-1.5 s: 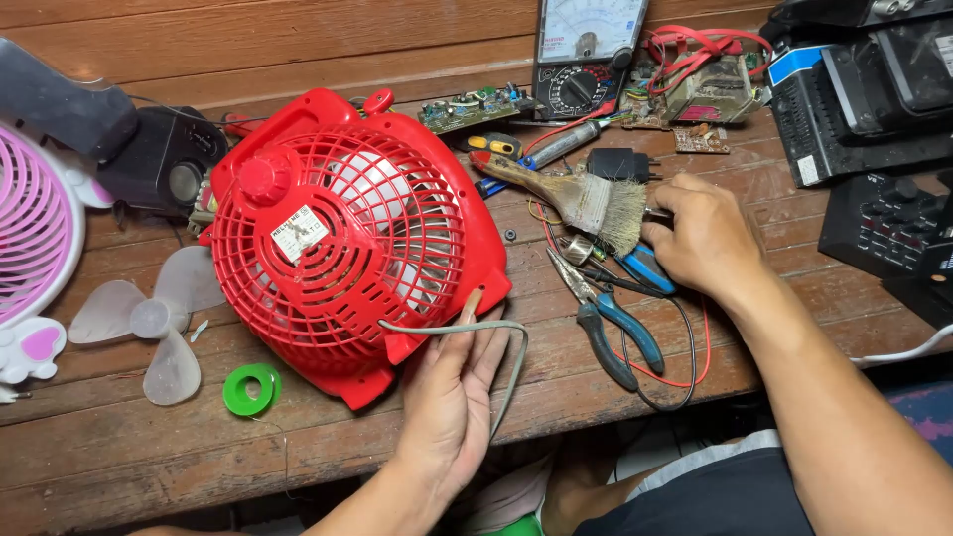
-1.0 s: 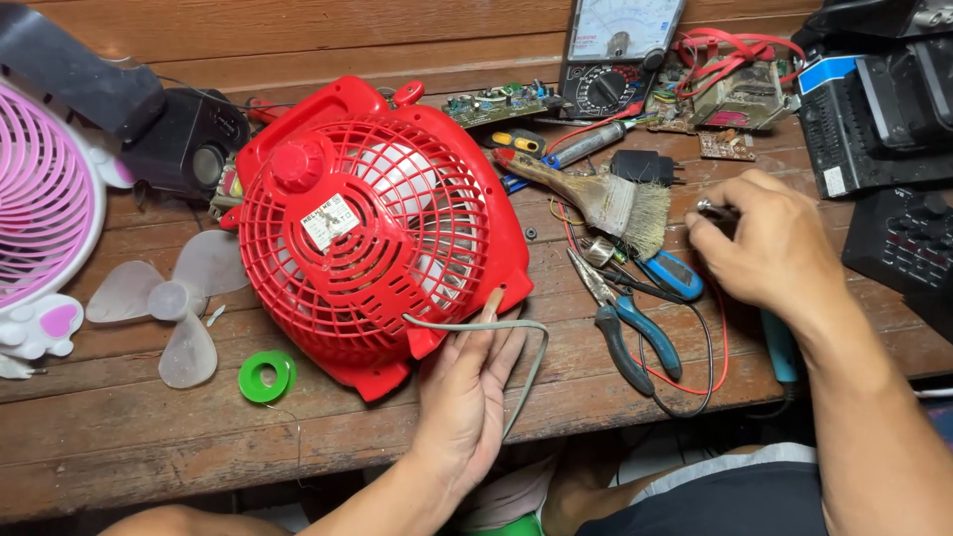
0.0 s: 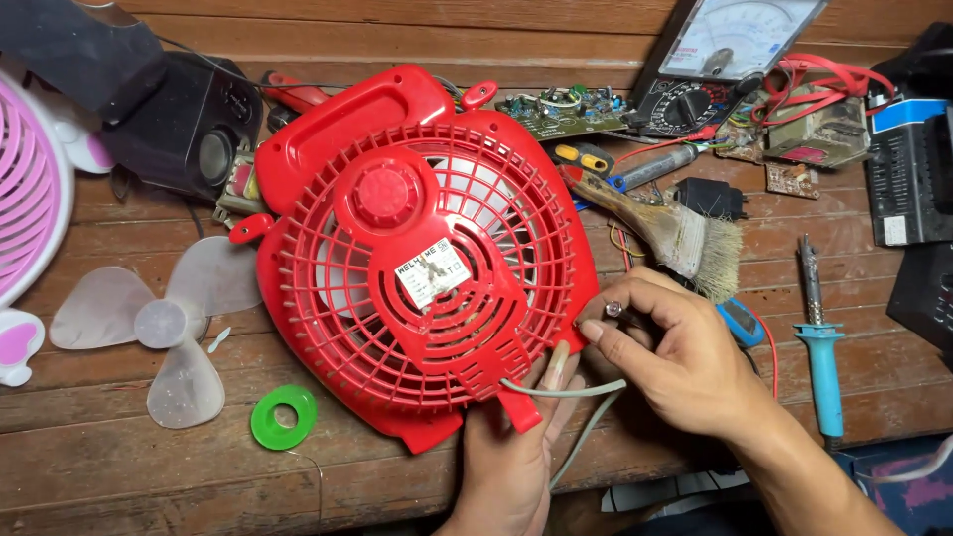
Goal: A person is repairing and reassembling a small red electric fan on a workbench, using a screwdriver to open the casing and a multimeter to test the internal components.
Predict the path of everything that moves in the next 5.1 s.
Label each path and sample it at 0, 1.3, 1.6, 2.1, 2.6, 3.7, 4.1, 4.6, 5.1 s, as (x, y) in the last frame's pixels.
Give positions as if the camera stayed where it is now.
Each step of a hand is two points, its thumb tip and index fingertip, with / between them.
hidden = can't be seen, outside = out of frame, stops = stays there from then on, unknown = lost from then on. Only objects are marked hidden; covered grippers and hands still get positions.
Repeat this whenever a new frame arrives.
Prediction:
small thin screwdriver with metal cap: (622, 316) (660, 337) (631, 336) (609, 331) (613, 333) (597, 330) (596, 327) hidden hidden
left hand: (570, 379)/(541, 330) (562, 360)/(554, 315) (566, 359)/(561, 317) (574, 368)/(564, 319) (551, 359)/(554, 331) (573, 371)/(544, 316) (575, 369)/(551, 317) (568, 355)/(564, 324) (574, 369)/(549, 315)
right hand: (589, 326)/(586, 322) (641, 348)/(636, 320) (633, 353)/(650, 331) (624, 354)/(621, 334) (587, 345)/(680, 374) (635, 350)/(646, 375) (628, 355)/(639, 368) (604, 342)/(627, 367) (605, 335)/(641, 363)

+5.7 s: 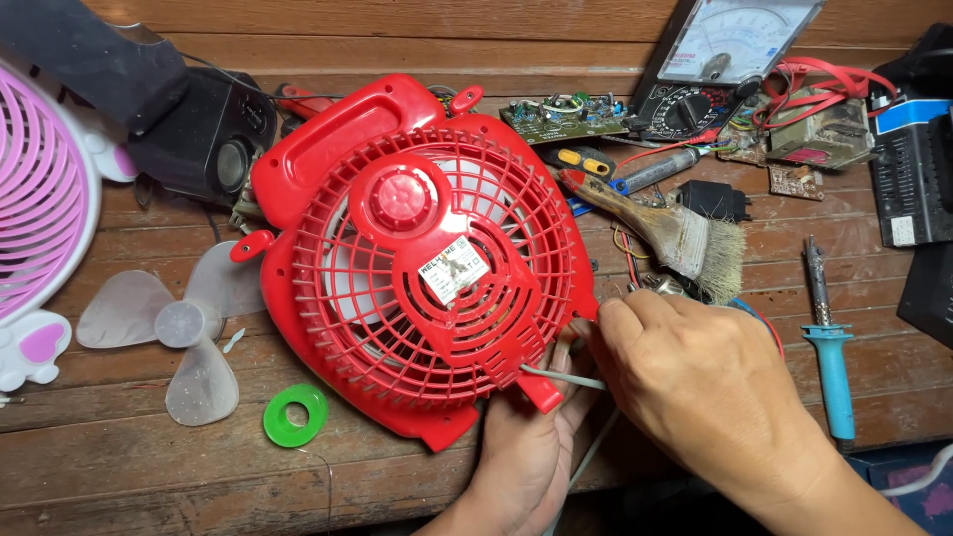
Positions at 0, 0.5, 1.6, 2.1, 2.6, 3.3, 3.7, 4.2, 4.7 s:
red electric fan: (426, 265) (426, 267) (426, 275) (426, 275) (428, 268) (419, 270) (441, 290) (468, 319) (486, 341)
small thin screwdriver with metal cap: hidden hidden (769, 241) (787, 214) hidden hidden (600, 65) hidden hidden
worn wooden paintbrush: (669, 232) (669, 232) (669, 232) (669, 232) (666, 223) (726, 164) (623, 78) (545, 94) (545, 94)
left hand: (574, 365)/(552, 317) (569, 353)/(564, 319) (618, 509)/(614, 477) (37, 332)/outside (222, 262)/(240, 216) (267, 248)/(270, 214) (267, 290)/(289, 239) (270, 297)/(300, 339) (320, 288)/(336, 241)
right hand: (600, 333)/(631, 351) (609, 345)/(628, 359) (791, 258)/(801, 245) (750, 280)/(753, 228) (696, 292)/(706, 237) (784, 200)/(786, 173) (616, 102)/(602, 105) (717, 279)/(641, 279) (672, 305)/(635, 364)

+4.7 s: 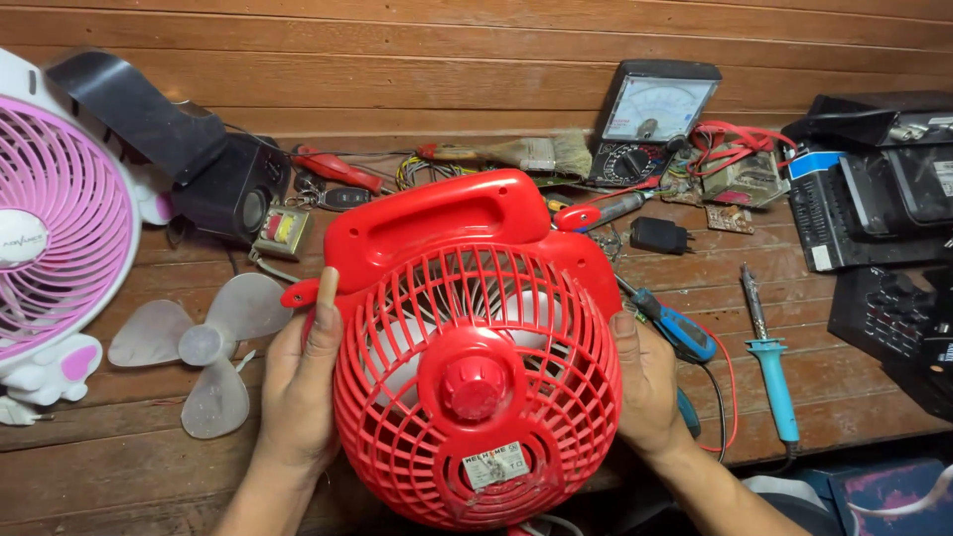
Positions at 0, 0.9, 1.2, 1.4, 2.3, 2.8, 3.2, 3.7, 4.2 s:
red electric fan: (471, 357) (470, 335) (458, 334) (460, 338) (469, 335) (456, 331) stops
small thin screwdriver with metal cap: hidden hidden (618, 324) (622, 320) (641, 306) (747, 277) (722, 275) (695, 273) (673, 271)
blue-handled screwdriver: (673, 328) (673, 328) (673, 328) (673, 328) (673, 328) (673, 328) (665, 310) (656, 253) (659, 246)
left hand: (330, 308)/(341, 273) (329, 293)/(322, 260) (317, 289)/(309, 255) (321, 294)/(340, 266) (331, 317)/(348, 289) (320, 311)/(309, 273) (322, 306)/(324, 271) (320, 307)/(308, 271) (323, 305)/(340, 276)
right hand: (622, 318)/(599, 373) (625, 312)/(573, 301) (607, 322)/(573, 301) (611, 317)/(580, 306) (618, 300)/(605, 277) (732, 267)/(720, 281) (662, 325)/(673, 299) (667, 267)/(668, 242) (661, 269)/(663, 262)

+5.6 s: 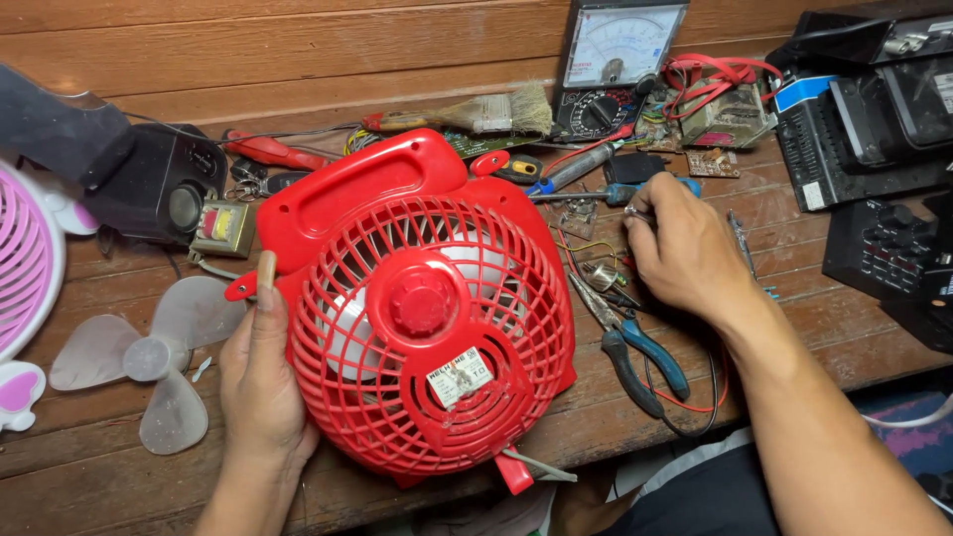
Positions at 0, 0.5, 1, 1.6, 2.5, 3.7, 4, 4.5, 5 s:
small thin screwdriver with metal cap: (637, 211) (634, 276) (605, 263) (604, 258) (623, 269) (596, 275) (584, 267) (595, 262) (586, 275)
left hand: (268, 289)/(283, 256) (268, 285)/(264, 254) (269, 281)/(266, 251) (265, 284)/(264, 252) (272, 278)/(306, 268) (274, 273)/(279, 247) (275, 273)/(269, 246) (276, 278)/(268, 248) (263, 282)/(259, 251)
right hand: (638, 221)/(647, 214) (588, 290)/(586, 283) (563, 283)/(560, 278) (553, 283)/(561, 274) (607, 273)/(612, 262) (566, 282)/(581, 262) (559, 272)/(566, 235) (560, 269)/(591, 235) (596, 290)/(611, 271)

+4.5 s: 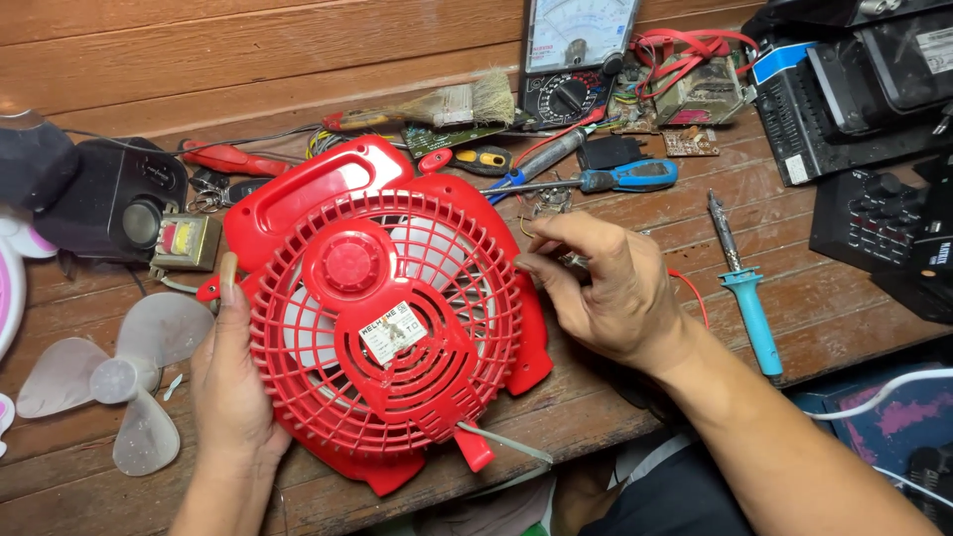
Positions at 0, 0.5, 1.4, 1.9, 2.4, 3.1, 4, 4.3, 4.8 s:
red electric fan: (384, 313) (379, 316) (374, 327) (373, 331) (373, 334) (384, 320) (391, 310) (395, 307) (401, 316)
small thin screwdriver with metal cap: (557, 253) (546, 268) (559, 275) (577, 284) (574, 291) (537, 276) (535, 261) (530, 244) (534, 242)
left hand: (234, 289)/(231, 258) (219, 295)/(221, 263) (203, 314)/(262, 295) unknown
right hand: (524, 262)/(549, 225) (560, 282)/(568, 262) (568, 290)/(587, 264) (585, 297)/(611, 277) (583, 307)/(610, 289) (549, 292)/(559, 271) (535, 269)/(531, 252) (514, 251)/(581, 274) (538, 253)/(581, 262)

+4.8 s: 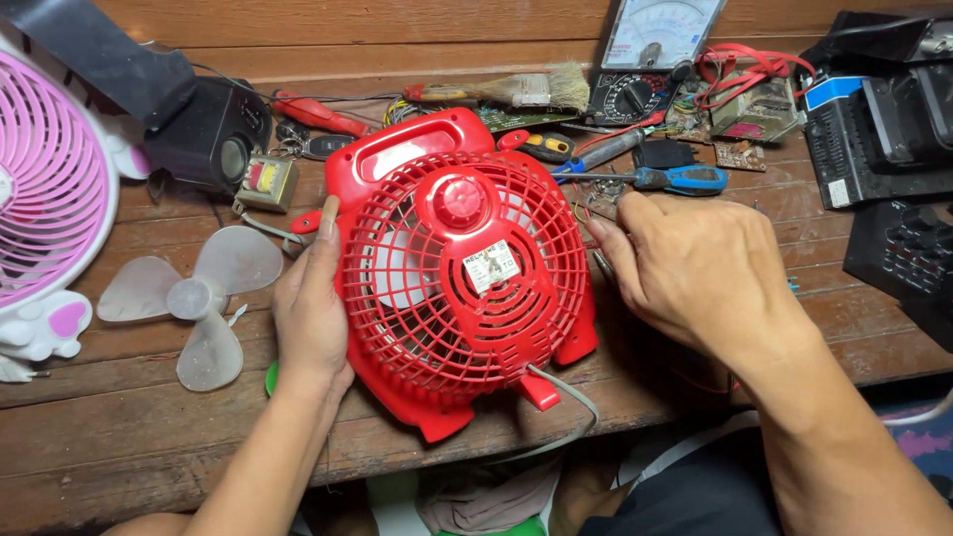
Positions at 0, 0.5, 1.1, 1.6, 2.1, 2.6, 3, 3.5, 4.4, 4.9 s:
small thin screwdriver with metal cap: (599, 213) (595, 224) (600, 233) (599, 240) hidden hidden hidden (714, 176) (684, 228) (668, 226)
left hand: (329, 226)/(330, 198) (332, 229)/(336, 202) (330, 214)/(354, 204) (328, 214)/(345, 196) (328, 214)/(351, 203) (329, 220)/(340, 195) (327, 223)/(336, 197) (325, 219)/(331, 193) (321, 236)/(316, 214) (322, 239)/(321, 219)
right hand: (602, 223)/(641, 235) (609, 239)/(644, 248) (607, 233)/(642, 246) (605, 238)/(648, 240) (633, 247)/(628, 242) (637, 240)/(632, 242) (622, 249)/(624, 240) (696, 189)/(705, 176) (684, 234)/(690, 230) (646, 238)/(667, 226)

